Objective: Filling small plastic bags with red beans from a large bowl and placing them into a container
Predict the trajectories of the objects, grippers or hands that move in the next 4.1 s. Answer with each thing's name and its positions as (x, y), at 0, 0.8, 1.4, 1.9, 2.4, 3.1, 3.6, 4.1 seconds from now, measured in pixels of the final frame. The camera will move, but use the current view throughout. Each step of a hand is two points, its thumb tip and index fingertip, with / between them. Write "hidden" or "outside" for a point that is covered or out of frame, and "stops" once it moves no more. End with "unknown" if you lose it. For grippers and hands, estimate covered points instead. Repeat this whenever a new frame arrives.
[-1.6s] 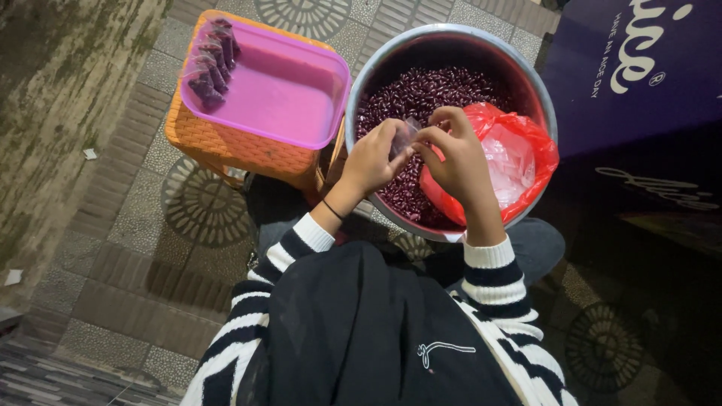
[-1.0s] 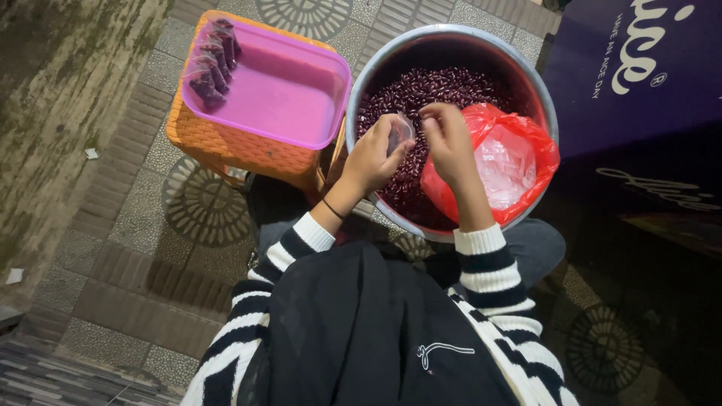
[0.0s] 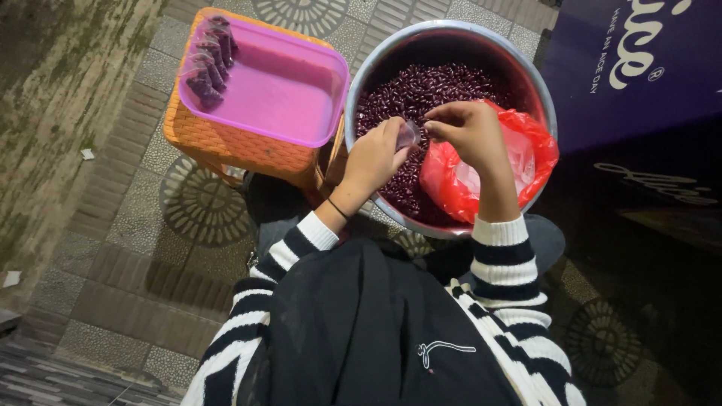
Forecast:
right hand: (426, 129)/(427, 115) (442, 109)/(427, 94) (401, 153)/(402, 150) (410, 127)/(409, 114) (413, 133)/(399, 121) (403, 168)/(401, 158) (416, 129)/(412, 118) (408, 121)/(409, 117)

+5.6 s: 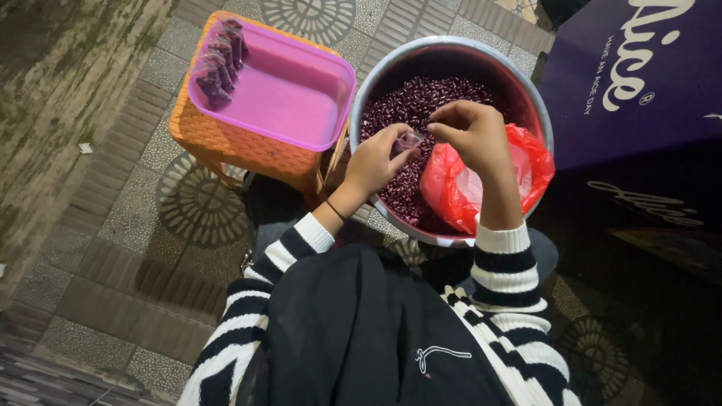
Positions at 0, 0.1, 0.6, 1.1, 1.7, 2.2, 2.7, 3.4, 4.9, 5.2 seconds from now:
small clear plastic bag of red beans: (406, 142) (408, 143) (408, 143) (399, 138) (414, 144) (421, 146) (422, 147) (418, 151) (415, 152) (413, 152)
left hand: (416, 151)/(411, 130) (419, 151)/(413, 130) (419, 154)/(414, 130) (416, 143)/(405, 120) (417, 133)/(417, 126) (425, 137)/(427, 135) (423, 142)/(428, 134) (418, 148)/(421, 141) stops
right hand: (430, 131)/(431, 117) (424, 135)/(424, 118) (413, 145)/(412, 133) (390, 172)/(405, 125) (407, 164)/(400, 149) (450, 148)/(447, 128) (434, 148)/(430, 143) (420, 151)/(423, 144) (426, 159)/(425, 154) (424, 159)/(426, 154)

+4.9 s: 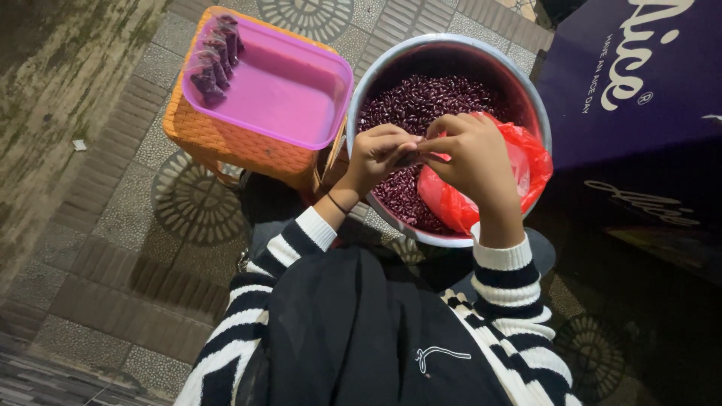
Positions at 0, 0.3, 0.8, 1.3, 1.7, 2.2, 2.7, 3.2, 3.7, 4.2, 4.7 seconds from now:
small clear plastic bag of red beans: (413, 152) (411, 152) (383, 135) (227, 92) (209, 98) (206, 104) (196, 95) (193, 93) (197, 96) (200, 95) (201, 91)
left hand: (414, 144)/(421, 142) (416, 144)/(421, 142) (378, 118)/(390, 127) (216, 79)/(225, 81) (196, 79)/(199, 82) (181, 91)/(192, 91) (213, 102)/(185, 87) (204, 88)/(177, 79) (207, 93)/(181, 77) (208, 95)/(179, 75) (211, 95)/(184, 72)
right hand: (424, 159)/(423, 155) (422, 159)/(425, 154) (431, 163)/(428, 156) (400, 181)/(397, 176) (399, 183)/(396, 178) (378, 148)/(369, 145) (229, 78)/(220, 67) (210, 87)/(211, 78) (211, 92)/(209, 75) (215, 93)/(211, 84) (220, 96)/(222, 89)

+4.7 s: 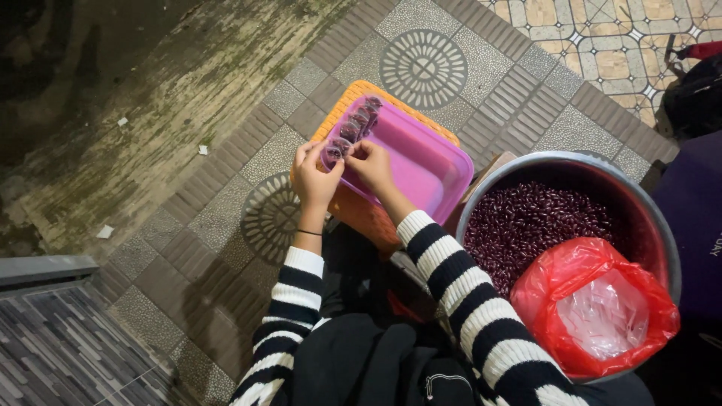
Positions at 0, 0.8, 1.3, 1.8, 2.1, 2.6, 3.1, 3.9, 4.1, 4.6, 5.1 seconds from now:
small clear plastic bag of red beans: (333, 155) (334, 155) (339, 152) (339, 151) (338, 151) (341, 153) (345, 153) (339, 157) (339, 161) (357, 172) (379, 186)
left hand: (341, 162)/(328, 140) (341, 162)/(330, 130) (341, 166)/(324, 135) (346, 157)/(331, 145) (334, 145)/(331, 141) (332, 150)/(335, 144) (343, 153)/(338, 147) (333, 152)/(332, 149) (334, 158)/(329, 150) (396, 170)/(403, 172) (588, 304)/(595, 294)
right hand: (344, 158)/(347, 153) (344, 160)/(346, 148) (348, 163)/(349, 145) (342, 168)/(349, 153) (341, 168)/(349, 149) (340, 169)/(351, 151) (339, 169)/(350, 151) (346, 172)/(349, 152) (373, 188)/(373, 161) (618, 311)/(625, 297) (597, 326)/(608, 317)

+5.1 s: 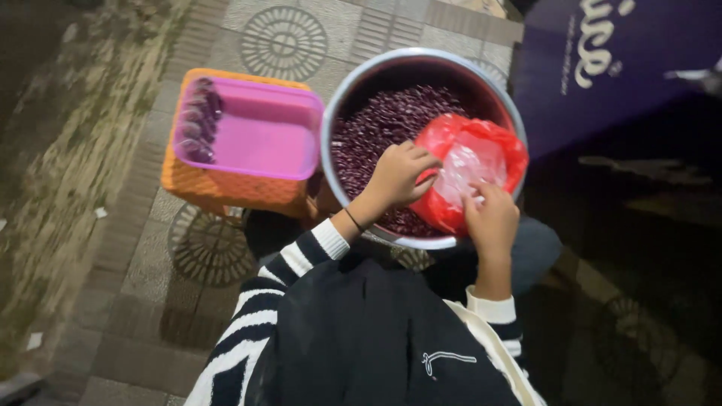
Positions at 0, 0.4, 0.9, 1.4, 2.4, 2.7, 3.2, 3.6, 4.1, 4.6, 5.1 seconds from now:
small clear plastic bag: hidden hidden (472, 184) (449, 189) (373, 167) (378, 175) (382, 182) (380, 182) (381, 189) (389, 187) (392, 189)
left hand: (437, 177)/(438, 166) (451, 168)/(456, 157) (454, 167)/(445, 164) (445, 184)/(427, 179) (388, 179)/(383, 157) (396, 183)/(387, 160) (401, 185)/(394, 163) (402, 192)/(387, 170) (401, 193)/(390, 173) (390, 185)/(396, 168) (401, 195)/(403, 176)
right hand: (464, 196)/(470, 185) (461, 191)/(465, 187) (452, 191)/(489, 169) (432, 180)/(450, 159) (377, 187)/(386, 149) (385, 182)/(401, 167) (397, 178)/(398, 180) (387, 188)/(392, 183) (385, 191)/(389, 192) (386, 191)/(395, 180) (381, 191)/(397, 180)

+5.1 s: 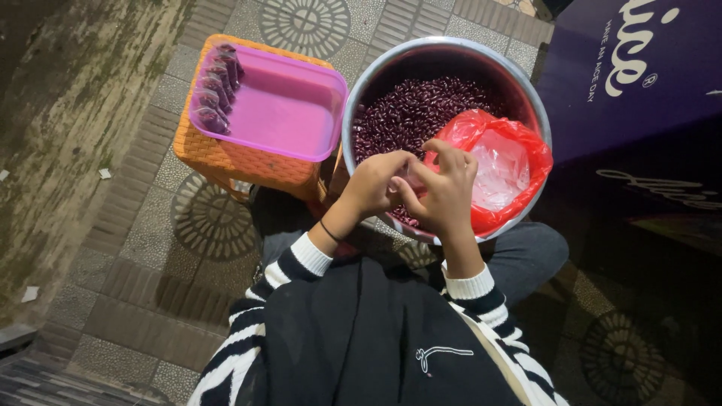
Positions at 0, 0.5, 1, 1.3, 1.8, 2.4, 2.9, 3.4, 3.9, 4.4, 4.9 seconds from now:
small clear plastic bag: (406, 177) (406, 172) (387, 168) (369, 157) (367, 151) (394, 142) (403, 146) (402, 144) (402, 148) (400, 144) (397, 144)
left hand: (414, 184)/(417, 165) (412, 186)/(415, 158) (403, 176)/(398, 148) (391, 167)/(380, 145) (385, 159)/(378, 139) (405, 153)/(398, 128) (405, 159)/(410, 139) (407, 157)/(406, 136) (418, 155)/(409, 134) stops
right hand: (395, 179)/(412, 168) (397, 178)/(411, 183) (427, 146)/(421, 147) (411, 110)/(408, 99) (399, 138)/(396, 124) (413, 147)/(412, 139) (415, 142)/(414, 131) (416, 144)/(412, 131) (413, 147)/(408, 134) (408, 145)/(402, 131) (419, 133)/(404, 118)

